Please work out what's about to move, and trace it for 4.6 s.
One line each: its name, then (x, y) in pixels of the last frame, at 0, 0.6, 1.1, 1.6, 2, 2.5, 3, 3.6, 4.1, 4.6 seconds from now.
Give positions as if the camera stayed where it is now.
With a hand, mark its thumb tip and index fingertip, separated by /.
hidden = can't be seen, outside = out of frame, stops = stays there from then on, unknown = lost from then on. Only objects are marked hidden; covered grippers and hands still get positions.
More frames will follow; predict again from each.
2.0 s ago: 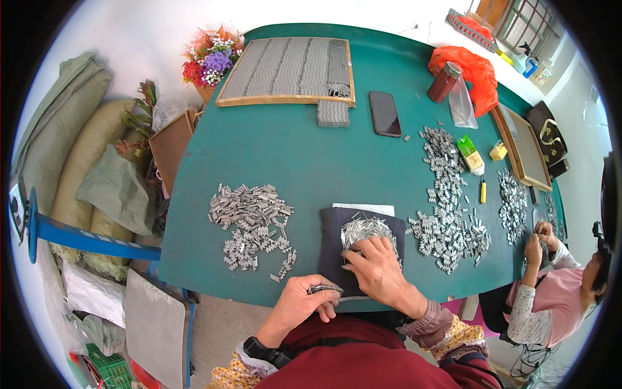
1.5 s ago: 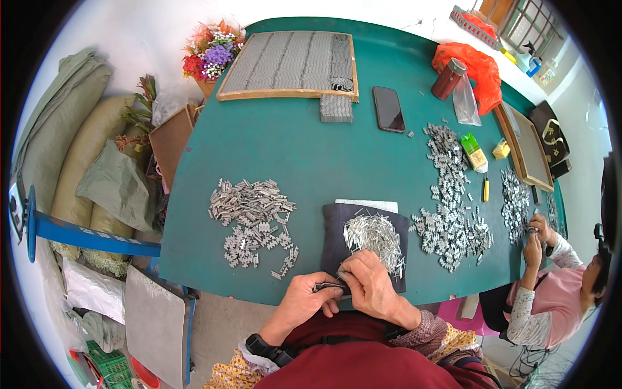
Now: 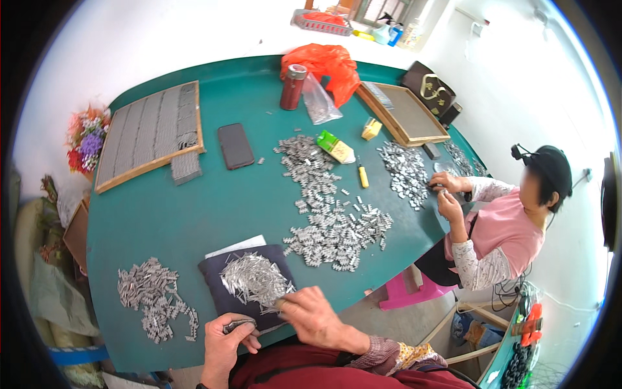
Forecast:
long metal watch band strip: (239, 323) (259, 322) (256, 322) (254, 322) (253, 322) (252, 324) (250, 324) (237, 327) (232, 326) (236, 327)
small metal watch link: hidden (374, 247) (374, 261) (376, 260) (377, 262) (369, 260) (266, 317) hidden hidden hidden
right hand: (289, 315)/(280, 302) (377, 251)/(382, 250) (376, 267)/(378, 261) (377, 263)/(380, 259) (382, 266)/(385, 261) (370, 261)/(375, 257) (276, 319)/(272, 311) (267, 319)/(263, 314) (274, 308)/(267, 304) (289, 314)/(281, 309)

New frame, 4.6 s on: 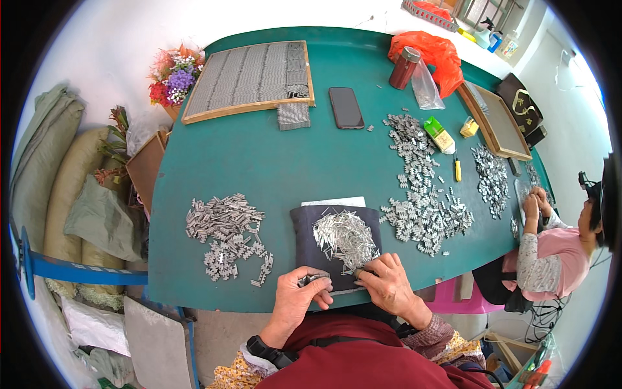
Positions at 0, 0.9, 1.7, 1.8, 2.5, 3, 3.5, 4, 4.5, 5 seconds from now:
long metal watch band strip: (321, 280) (328, 285) (319, 268) (323, 258) (298, 149) (293, 128) stops
right hand: (364, 282)/(359, 274) (347, 277)/(348, 275) (342, 281)/(335, 266) (339, 268)/(335, 253) (317, 157)/(319, 152) (319, 135)/(319, 125) (342, 190)/(340, 186) (344, 264)/(346, 261) (336, 272)/(335, 269) (293, 259)/(297, 254)

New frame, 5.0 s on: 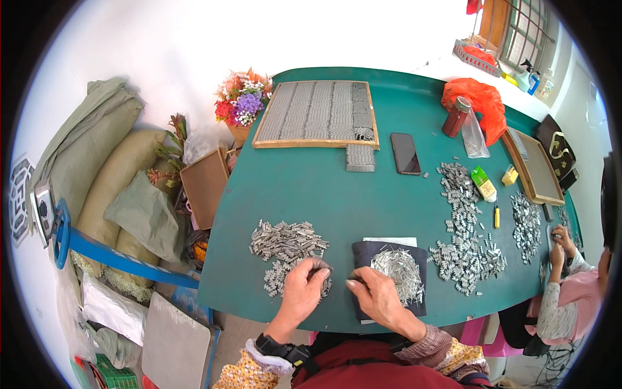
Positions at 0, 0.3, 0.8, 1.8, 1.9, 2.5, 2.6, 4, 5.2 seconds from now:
short metal watch band section: (318, 271) (329, 286) (335, 305) (330, 298) (331, 299) (331, 298) (331, 298) (327, 306) (331, 302)
left hand: (325, 271)/(325, 271) (332, 289)/(334, 290) (335, 305)/(337, 310) (334, 297)/(337, 301) (335, 298)/(338, 302) (333, 299)/(332, 303) (333, 299)/(332, 303) (333, 306)/(332, 307) (336, 306)/(336, 308)
right hand: (350, 285)/(355, 281) (340, 292)/(344, 290) (344, 312)/(345, 310) (346, 304)/(343, 299) (346, 303)/(346, 300) (344, 305)/(345, 302) (345, 306)/(345, 302) (340, 312)/(342, 309) (347, 305)/(347, 302)

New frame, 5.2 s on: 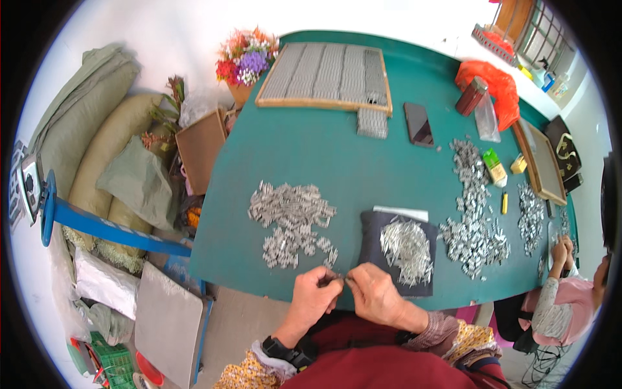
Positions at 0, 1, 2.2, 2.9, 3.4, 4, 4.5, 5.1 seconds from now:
short metal watch band section: (335, 278) (335, 281) (331, 281) (270, 293) (267, 289) (261, 210) (287, 250) hidden
small heap of metal watch links: (292, 246) (292, 246) (292, 246) (286, 252) (298, 246) (291, 246) (309, 249) (321, 259)
thin metal pin: hidden (356, 246) (338, 282) hidden hidden hidden hidden hidden
left hand: (341, 282)/(340, 284) (344, 286)/(341, 286) (331, 282)/(335, 277) (270, 292)/(270, 292) (272, 286)/(273, 285) (267, 212)/(264, 208) (292, 262)/(290, 255) (303, 258)/(300, 253)
right hand: (353, 282)/(353, 279) (371, 254)/(376, 253) (343, 291)/(345, 284) (297, 264)/(283, 252) (333, 251)/(331, 238) (312, 241)/(296, 231) (312, 266)/(297, 250) (343, 251)/(329, 232)

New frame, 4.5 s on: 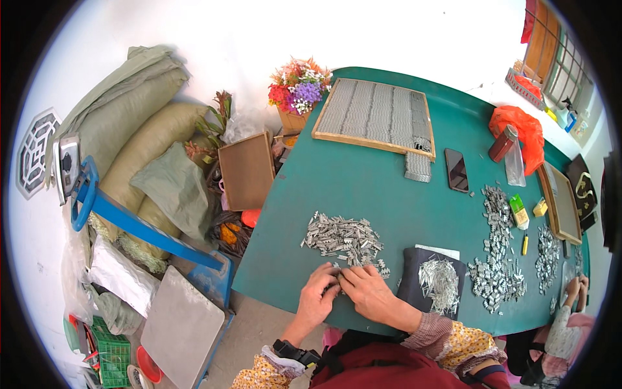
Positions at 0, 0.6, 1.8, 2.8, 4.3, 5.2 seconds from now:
short metal watch band section: (333, 275) hidden (314, 318) (329, 310) (347, 310) (356, 309)
small heap of metal watch links: (355, 276) (365, 286) (360, 278) stops
left hand: (336, 286)/(336, 280) (347, 284)/(345, 279) (321, 319)/(321, 316) (333, 312)/(334, 308) (351, 313)/(352, 308) (358, 312)/(358, 307)
right hand: (354, 292)/(343, 276) (385, 280)/(374, 263) (364, 305)/(358, 297) (352, 311)/(347, 305) (363, 310)/(367, 303) (375, 313)/(372, 308)

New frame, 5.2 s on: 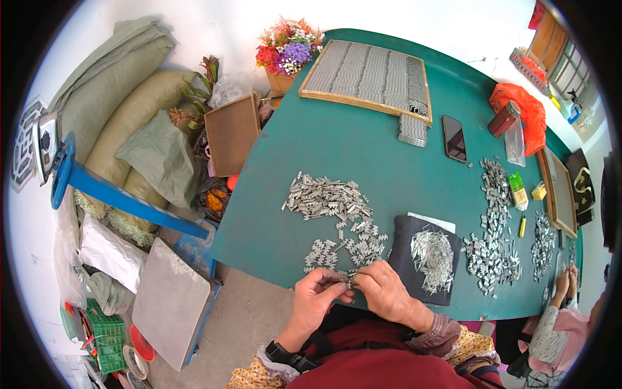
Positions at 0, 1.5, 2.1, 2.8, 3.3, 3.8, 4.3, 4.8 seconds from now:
short metal watch band section: (340, 280) (321, 289) (297, 290) (307, 294) (308, 294) (309, 294) (317, 283) (329, 283)
left hand: (342, 284)/(343, 279) (329, 292)/(329, 287) (300, 293)/(300, 289) (311, 297)/(313, 291) (313, 297)/(314, 293) (314, 296)/(315, 291) (323, 286)/(324, 282) (328, 287)/(331, 281)
right hand: (362, 286)/(358, 280) (357, 274)/(350, 266) (350, 265)/(350, 259) (356, 263)/(354, 261) (354, 273)/(349, 269) (350, 269)/(355, 266) (343, 276)/(343, 266) (341, 285)/(340, 276)

